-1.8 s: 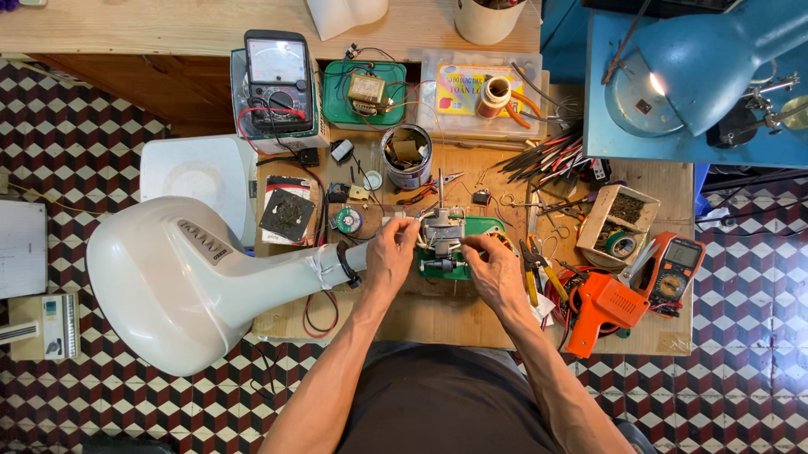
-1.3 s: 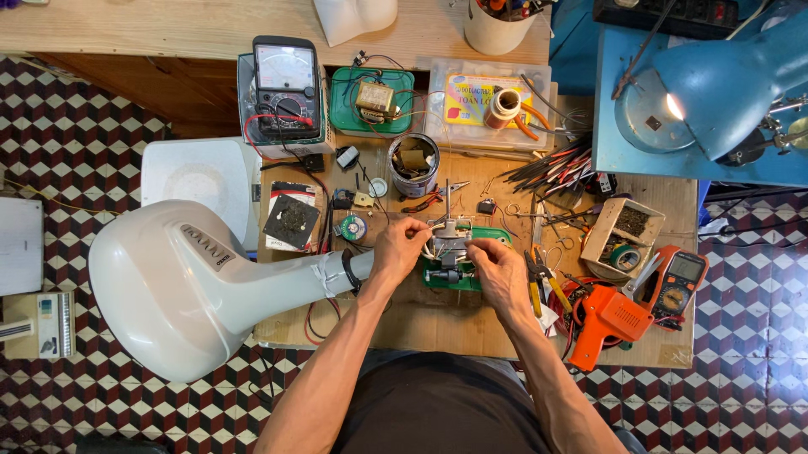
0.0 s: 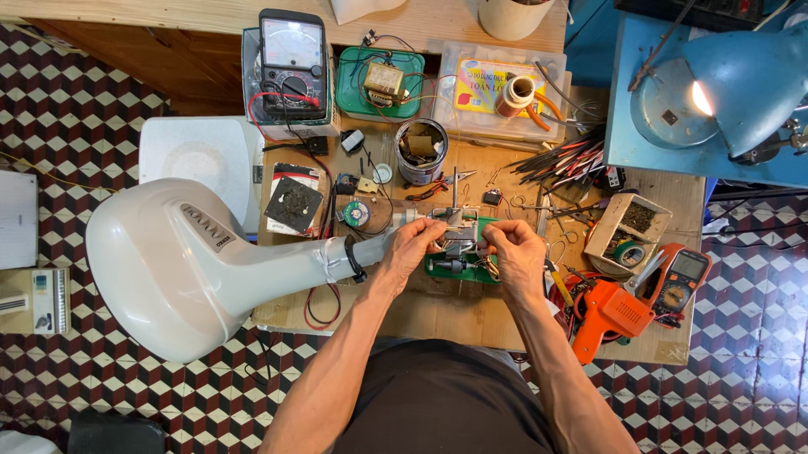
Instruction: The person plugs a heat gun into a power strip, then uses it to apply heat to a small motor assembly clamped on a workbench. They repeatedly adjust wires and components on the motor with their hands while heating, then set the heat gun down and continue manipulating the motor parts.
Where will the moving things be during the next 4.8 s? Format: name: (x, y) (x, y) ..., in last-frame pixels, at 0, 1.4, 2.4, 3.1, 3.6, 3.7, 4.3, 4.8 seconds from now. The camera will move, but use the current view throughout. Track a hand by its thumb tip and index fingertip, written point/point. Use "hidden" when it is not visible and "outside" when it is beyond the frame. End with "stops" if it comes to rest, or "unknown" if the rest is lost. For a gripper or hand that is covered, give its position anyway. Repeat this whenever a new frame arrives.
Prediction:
right hand: (489, 227)/(490, 229) (458, 233)/(454, 236) (454, 229)/(452, 236) (467, 248)/(465, 240) (459, 264)/(455, 259) (457, 261)/(456, 256) (467, 245)/(465, 238) (443, 231)/(450, 219)

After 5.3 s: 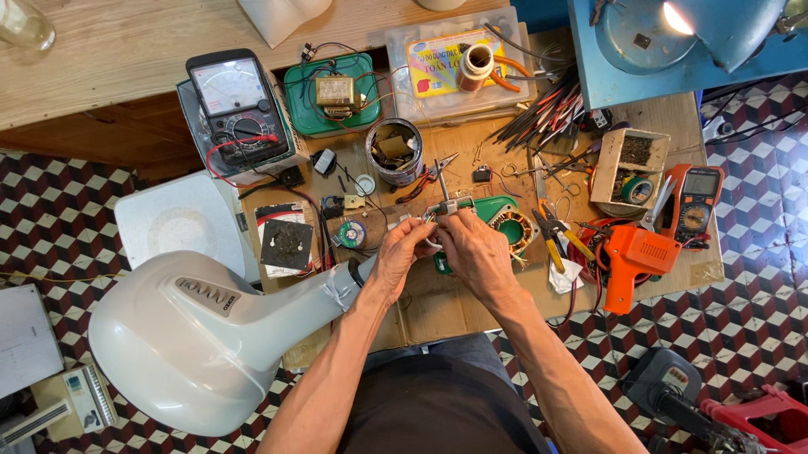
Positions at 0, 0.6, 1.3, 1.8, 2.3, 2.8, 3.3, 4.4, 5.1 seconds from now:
white motor lead wires: (432, 241) (430, 221) (436, 243) stops
left hand: (427, 225)/(433, 230) (423, 224)/(435, 226) (423, 226)/(431, 231) (427, 234)/(430, 231) (429, 234)/(436, 233) (429, 232)/(431, 231) (432, 241)/(432, 232) (428, 229)/(434, 229) (426, 230)/(425, 221)
right hand: (439, 232)/(443, 224) (432, 246)/(433, 235) (474, 249)/(470, 244) (457, 250)/(455, 245) (451, 226)/(448, 222) (450, 233)/(441, 236) (451, 238)/(437, 233) (458, 216)/(453, 214) (447, 222)/(445, 225)

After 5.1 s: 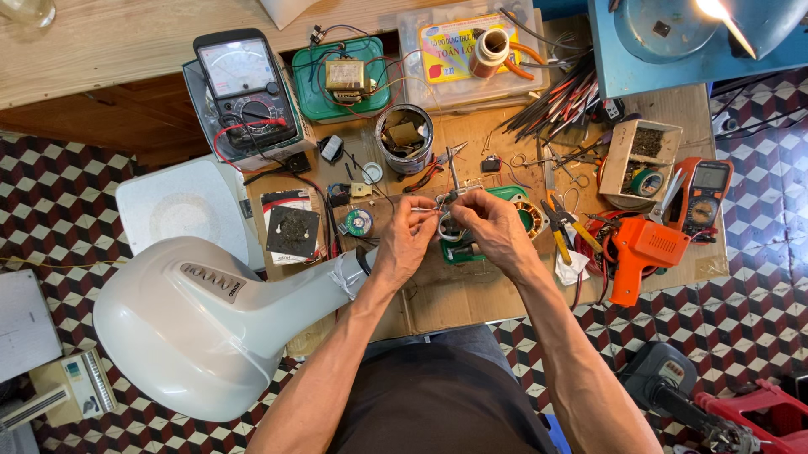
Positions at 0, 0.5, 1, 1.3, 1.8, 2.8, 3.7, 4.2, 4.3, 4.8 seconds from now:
left hand: (435, 218)/(433, 209) (442, 221)/(439, 214) (445, 218)/(441, 212) (442, 218)/(433, 214) (439, 224)/(432, 216) (430, 202)/(428, 203) (429, 209)/(434, 205) (435, 234)/(443, 214) (436, 233)/(445, 214) (455, 239)/(444, 214)
right hand: (457, 211)/(454, 213) (461, 209)/(458, 199) (454, 216)/(455, 198) (456, 212)/(458, 195) (453, 204)/(453, 191) (358, 146)/(368, 146) (318, 130)/(323, 122) (545, 184)/(546, 180) (533, 223)/(537, 212) (509, 222)/(517, 211)

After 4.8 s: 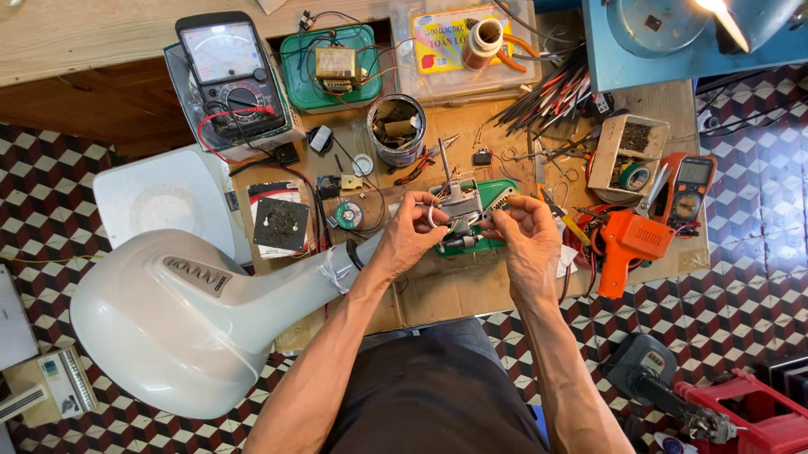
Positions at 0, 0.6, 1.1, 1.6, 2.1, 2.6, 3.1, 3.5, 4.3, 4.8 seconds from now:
right hand: (498, 214)/(506, 202) (478, 212)/(480, 208) (475, 209)/(478, 204) (471, 212)/(472, 203) stops

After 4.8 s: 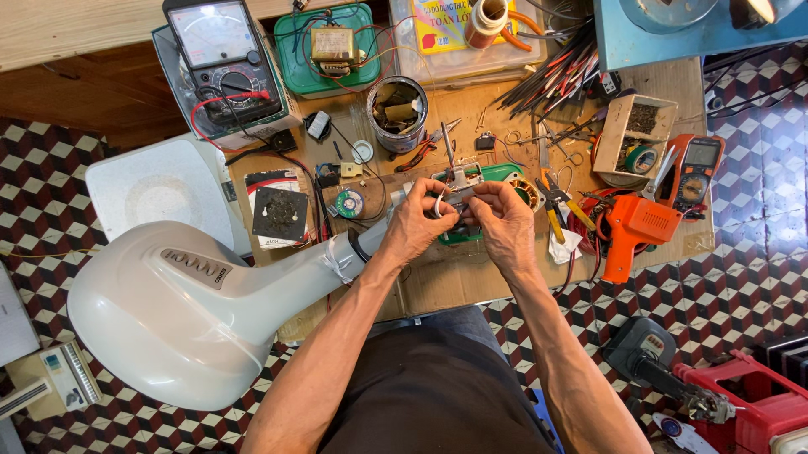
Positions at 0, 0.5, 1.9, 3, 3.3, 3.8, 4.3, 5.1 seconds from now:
white motor lead wires: (438, 206) (438, 206) (438, 204) (438, 200) (439, 191) (435, 186) stops
left hand: (455, 218)/(443, 193) (456, 217)/(444, 193) (456, 219)/(444, 192) (453, 249)/(460, 225) (460, 236)/(463, 227) stops
right hand: (473, 201)/(475, 191) (480, 197)/(480, 186) (470, 214)/(477, 211) (470, 237)/(465, 243) (471, 230)/(471, 235) (473, 234)/(468, 239) (480, 244)/(486, 227) (474, 232)/(477, 226)

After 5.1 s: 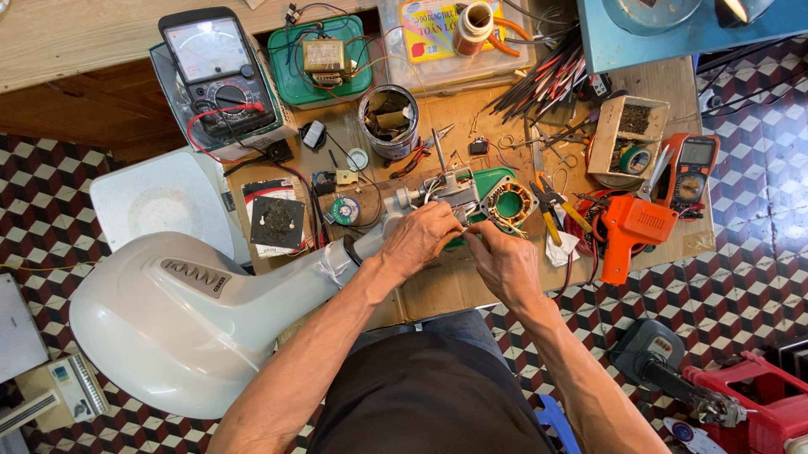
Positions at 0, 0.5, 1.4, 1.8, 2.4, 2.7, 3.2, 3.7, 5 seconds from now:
left hand: (459, 238)/(455, 230) (459, 236)/(451, 229) (454, 216)/(450, 214) (458, 217)/(454, 216) (462, 219)/(457, 219) (463, 219)/(458, 219) (462, 220)/(458, 219) (462, 220)/(458, 219) (459, 221)/(456, 212)
right hand: (468, 235)/(472, 230) (483, 235)/(480, 235) (497, 203)/(486, 199) (493, 199)/(492, 195) (481, 195)/(479, 187) (484, 195)/(481, 187) (479, 199)/(476, 189) (483, 198)/(479, 189) (471, 208)/(475, 192)

